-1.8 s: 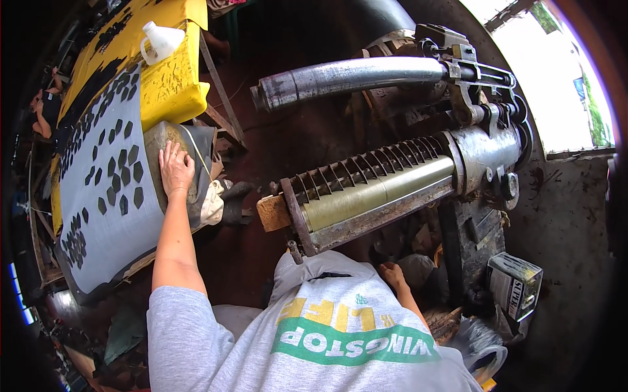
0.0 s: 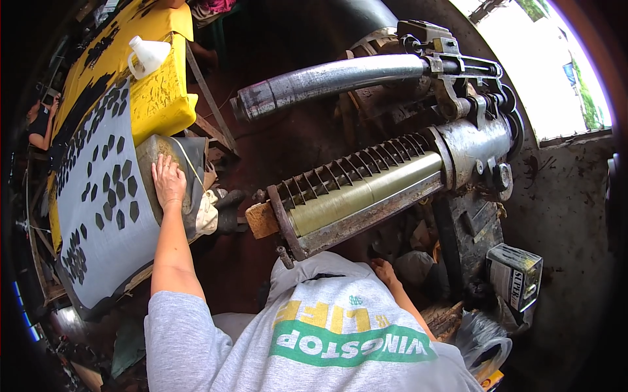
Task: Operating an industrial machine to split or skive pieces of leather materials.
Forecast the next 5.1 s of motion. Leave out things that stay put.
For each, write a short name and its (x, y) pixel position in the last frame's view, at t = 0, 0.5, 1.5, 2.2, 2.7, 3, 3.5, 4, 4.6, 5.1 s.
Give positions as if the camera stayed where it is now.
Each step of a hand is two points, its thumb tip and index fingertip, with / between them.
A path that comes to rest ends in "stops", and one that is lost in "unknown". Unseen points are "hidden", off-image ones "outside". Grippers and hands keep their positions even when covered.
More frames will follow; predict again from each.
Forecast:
right hand: (373, 264)/(374, 261) (372, 266)/(373, 261) (373, 265)/(373, 261) (373, 264)/(374, 260) (372, 263)/(374, 260) (373, 258)/(375, 261) (388, 281)/(380, 293) (384, 289)/(373, 296) (392, 284)/(377, 288) (383, 266)/(379, 270)

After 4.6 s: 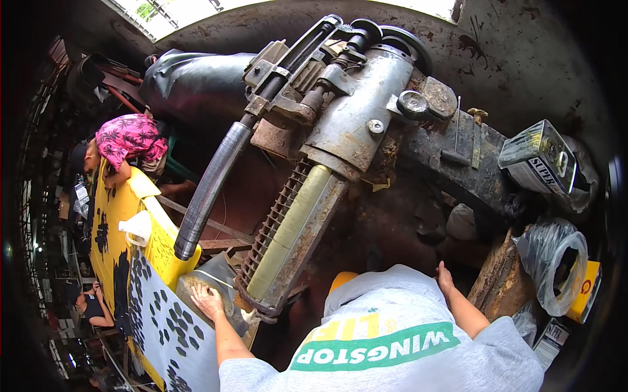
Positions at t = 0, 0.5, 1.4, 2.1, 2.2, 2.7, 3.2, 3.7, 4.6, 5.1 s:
right hand: (442, 259)/(435, 270) (423, 250)/(426, 255) (417, 252)/(421, 256) (416, 257)/(422, 259) stops

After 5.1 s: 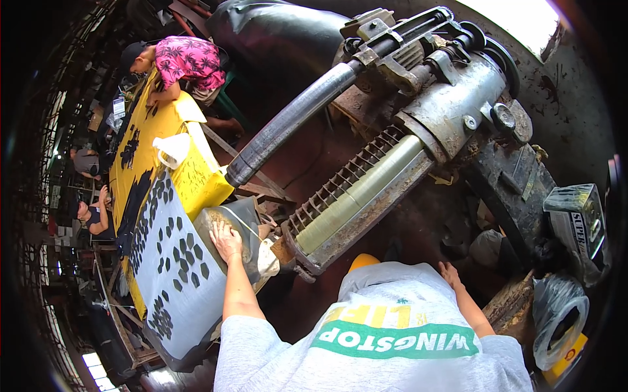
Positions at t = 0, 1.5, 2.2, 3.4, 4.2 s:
right hand: (441, 263)/(444, 264) (437, 261)/(446, 262) (435, 261)/(442, 266) (437, 264)/(440, 271) (503, 209)/(504, 213)

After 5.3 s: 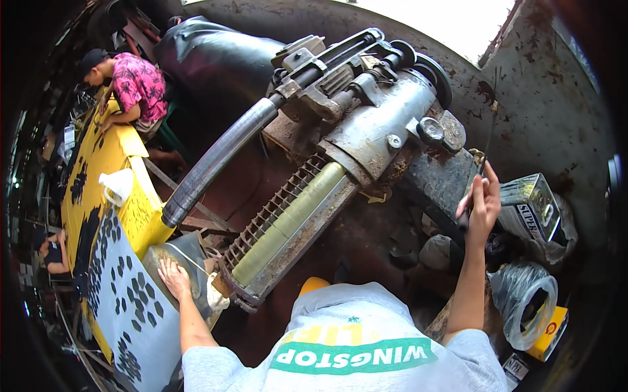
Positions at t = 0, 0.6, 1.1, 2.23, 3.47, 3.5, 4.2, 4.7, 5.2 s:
thin metal rod tool: (488, 147) (367, 195) (367, 193) (373, 192) (376, 188) (376, 188) (370, 188) stops
right hand: (477, 179)/(481, 163) (404, 239)/(392, 211) (405, 231)/(392, 207) (415, 242)/(402, 211) (407, 228)/(404, 225) (407, 227)/(404, 223) (408, 227)/(400, 211) (411, 228)/(400, 212) (407, 225)/(397, 212)

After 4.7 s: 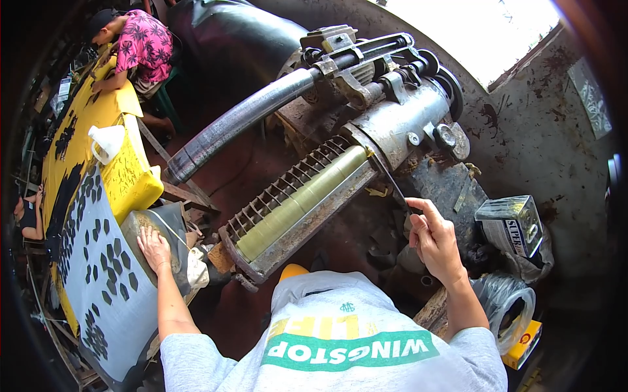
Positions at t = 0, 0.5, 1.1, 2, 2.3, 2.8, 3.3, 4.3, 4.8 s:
thin metal rod tool: (390, 179) (388, 180) (386, 179) (384, 178) (382, 179) (387, 179) (373, 189) (385, 182) (504, 153)
right hand: (418, 220)/(410, 204) (414, 217)/(406, 204) (414, 214)/(405, 203) (414, 216)/(403, 208) (413, 218)/(402, 210) (417, 217)/(406, 207) (407, 224)/(395, 219) (413, 219)/(401, 211) (494, 180)/(487, 177)

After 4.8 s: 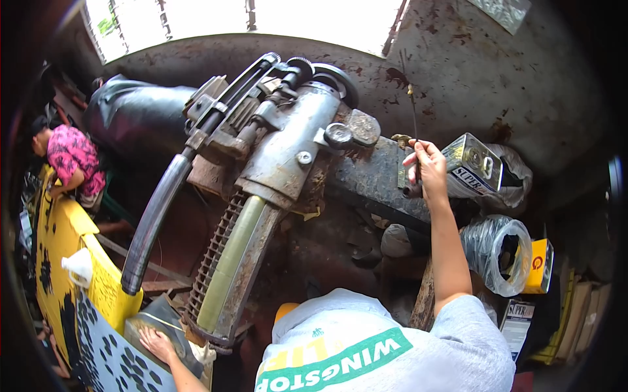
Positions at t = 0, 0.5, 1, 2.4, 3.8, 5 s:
thin metal rod tool: (413, 113) (387, 139) (381, 150) hidden hidden hidden
glue-crusted flat scraper: (401, 157) (401, 157) (399, 153) (279, 198) (274, 205) (272, 209)
right hand: (416, 144)/(408, 144) (383, 150)/(384, 151) (391, 155)/(399, 153) (322, 211)/(308, 189) (312, 224)/(303, 201) (312, 229)/(303, 204)

